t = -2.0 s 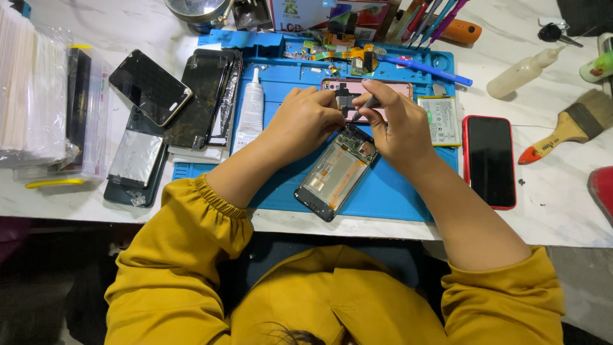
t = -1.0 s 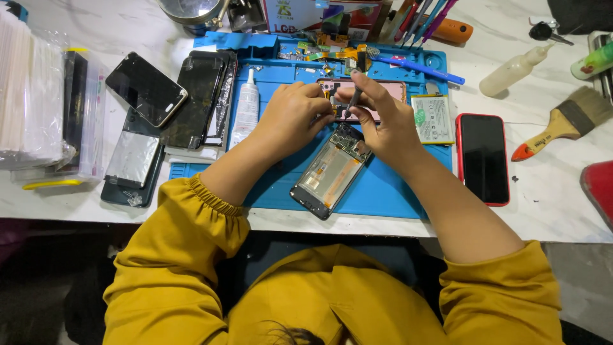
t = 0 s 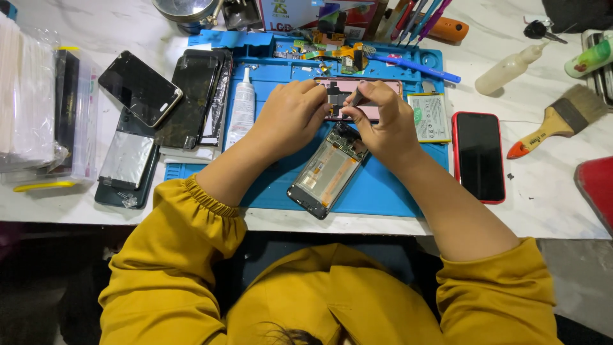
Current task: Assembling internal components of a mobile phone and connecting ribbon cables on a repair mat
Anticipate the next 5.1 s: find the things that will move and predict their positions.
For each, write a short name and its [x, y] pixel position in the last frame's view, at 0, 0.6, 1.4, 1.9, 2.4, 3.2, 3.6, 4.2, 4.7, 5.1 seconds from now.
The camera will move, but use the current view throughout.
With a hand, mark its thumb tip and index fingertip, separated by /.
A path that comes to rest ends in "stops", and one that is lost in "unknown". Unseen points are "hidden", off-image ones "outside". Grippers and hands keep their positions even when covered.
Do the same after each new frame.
gray precision screwdriver: [352, 101] [346, 102] [355, 97] [352, 98] [362, 92] [366, 92] [365, 92] [368, 93] [386, 92] [383, 97]
left hand: [328, 107]/[321, 108] [322, 116]/[319, 109] [314, 107]/[314, 105] [318, 108]/[315, 107] [321, 109]/[316, 112] [322, 117]/[321, 112] [321, 117]/[321, 112] [330, 116]/[330, 112] [331, 106]/[332, 111] [331, 98]/[332, 113]
right hand: [349, 106]/[360, 84] [346, 112]/[352, 90] [346, 111]/[362, 83] [345, 112]/[358, 80] [352, 103]/[378, 72] [357, 101]/[373, 69] [355, 101]/[371, 70] [355, 100]/[384, 64] [376, 97]/[416, 73] [371, 103]/[414, 75]

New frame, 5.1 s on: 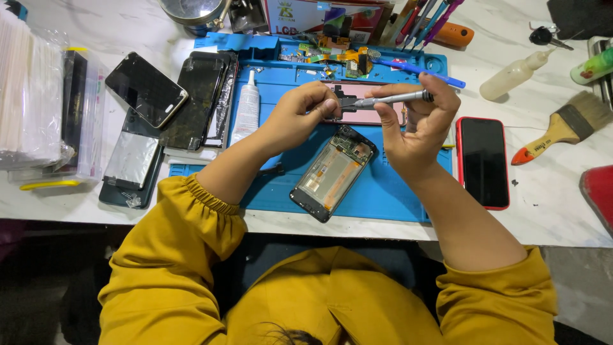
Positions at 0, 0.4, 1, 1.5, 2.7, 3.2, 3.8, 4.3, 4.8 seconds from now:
gray precision screwdriver: [389, 100] [386, 100] [389, 99] [388, 95] [356, 104] [361, 100] [370, 95] [369, 92] [374, 92]
right hand: [376, 106]/[420, 79] [377, 107]/[418, 80] [376, 104]/[419, 76] [377, 97]/[410, 70] [366, 99]/[387, 91] unknown

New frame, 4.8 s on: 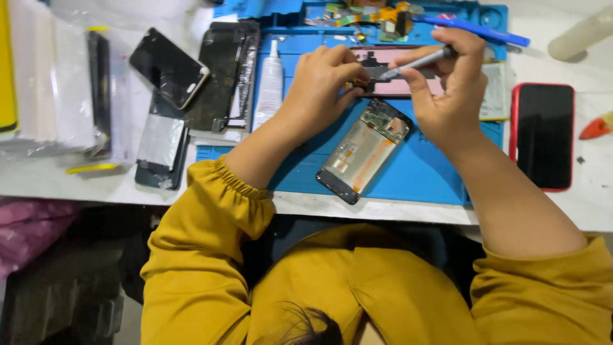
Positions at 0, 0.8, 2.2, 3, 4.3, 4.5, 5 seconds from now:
gray precision screwdriver: [414, 64] [424, 66] [426, 73] [415, 84] [413, 86] [405, 91] [413, 84]
left hand: [359, 92]/[366, 80] [366, 89]/[365, 87] [371, 96]/[371, 93] [364, 109]/[378, 105] [353, 85]/[358, 78] [346, 86]/[354, 77] [348, 90]/[350, 84]
right hand: [401, 68]/[432, 41] [408, 69]/[444, 41] [413, 72]/[445, 40] [405, 85]/[418, 50] [389, 96]/[412, 75] [399, 100]/[407, 72] [396, 92]/[424, 65]

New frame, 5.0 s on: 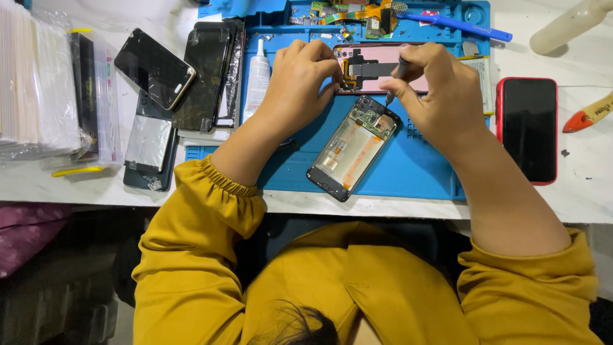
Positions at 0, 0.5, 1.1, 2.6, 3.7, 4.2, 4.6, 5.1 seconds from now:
gray precision screwdriver: [398, 77] [390, 79] [392, 73] [386, 72] [403, 65] [399, 71] [395, 77] [388, 86]
left hand: [335, 86]/[337, 80] [335, 87]/[338, 81] [335, 88]/[340, 81] [339, 90]/[342, 83] [357, 90]/[349, 84] [357, 90]/[349, 84] [359, 97]/[352, 91] [364, 104]/[357, 99]
right hand: [382, 85]/[408, 57] [383, 93]/[394, 66] [376, 96]/[398, 59] [377, 77]/[395, 54] [392, 71]/[427, 47] [386, 77]/[418, 54] [381, 84]/[409, 59] [372, 94]/[388, 63]

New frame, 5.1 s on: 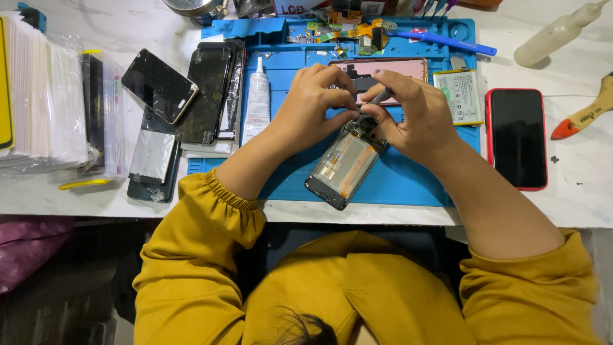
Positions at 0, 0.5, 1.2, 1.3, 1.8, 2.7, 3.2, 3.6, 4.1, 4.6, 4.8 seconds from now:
gray precision screwdriver: [379, 98] [398, 96] [399, 97] [399, 97] [407, 85] [415, 81] [416, 80] [414, 80] [408, 85] [407, 101] [415, 101]
right hand: [365, 106]/[379, 77] [380, 105]/[395, 78] [383, 106]/[393, 77] [383, 106]/[393, 77] [393, 90]/[411, 52] [405, 76]/[416, 47] [406, 75]/[418, 47] [402, 78]/[417, 45] [397, 95]/[407, 58] [395, 115]/[393, 95] [395, 123]/[407, 97]

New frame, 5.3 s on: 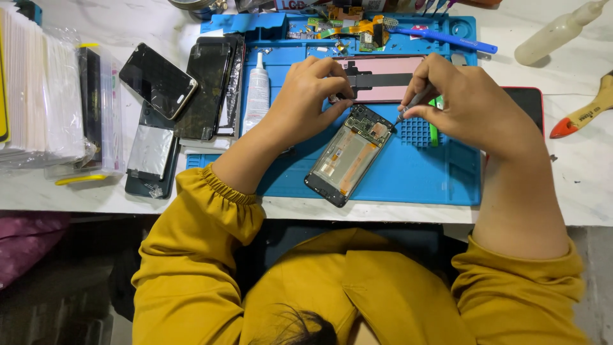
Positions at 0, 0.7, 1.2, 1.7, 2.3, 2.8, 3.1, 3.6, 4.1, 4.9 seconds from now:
gray precision screwdriver: [416, 100] [406, 110] [402, 112] [405, 110] [403, 105] [399, 108] [405, 106] [404, 103] [399, 105] [407, 94]
left hand: [350, 103]/[349, 98] [339, 90]/[338, 87] [329, 93]/[332, 88] [336, 99]/[340, 94] [322, 83]/[328, 82] [318, 81]/[327, 75] [316, 85]/[323, 82] [327, 88]/[331, 86] [324, 82]/[329, 80] [316, 72]/[324, 81]
right hand: [405, 117]/[420, 91] [395, 127]/[405, 104] [389, 134]/[402, 99] [400, 126]/[403, 96] [387, 126]/[407, 89] [384, 124]/[398, 95] [399, 122]/[402, 93] [393, 120]/[401, 89] [392, 120]/[390, 98] [382, 101]/[396, 73]

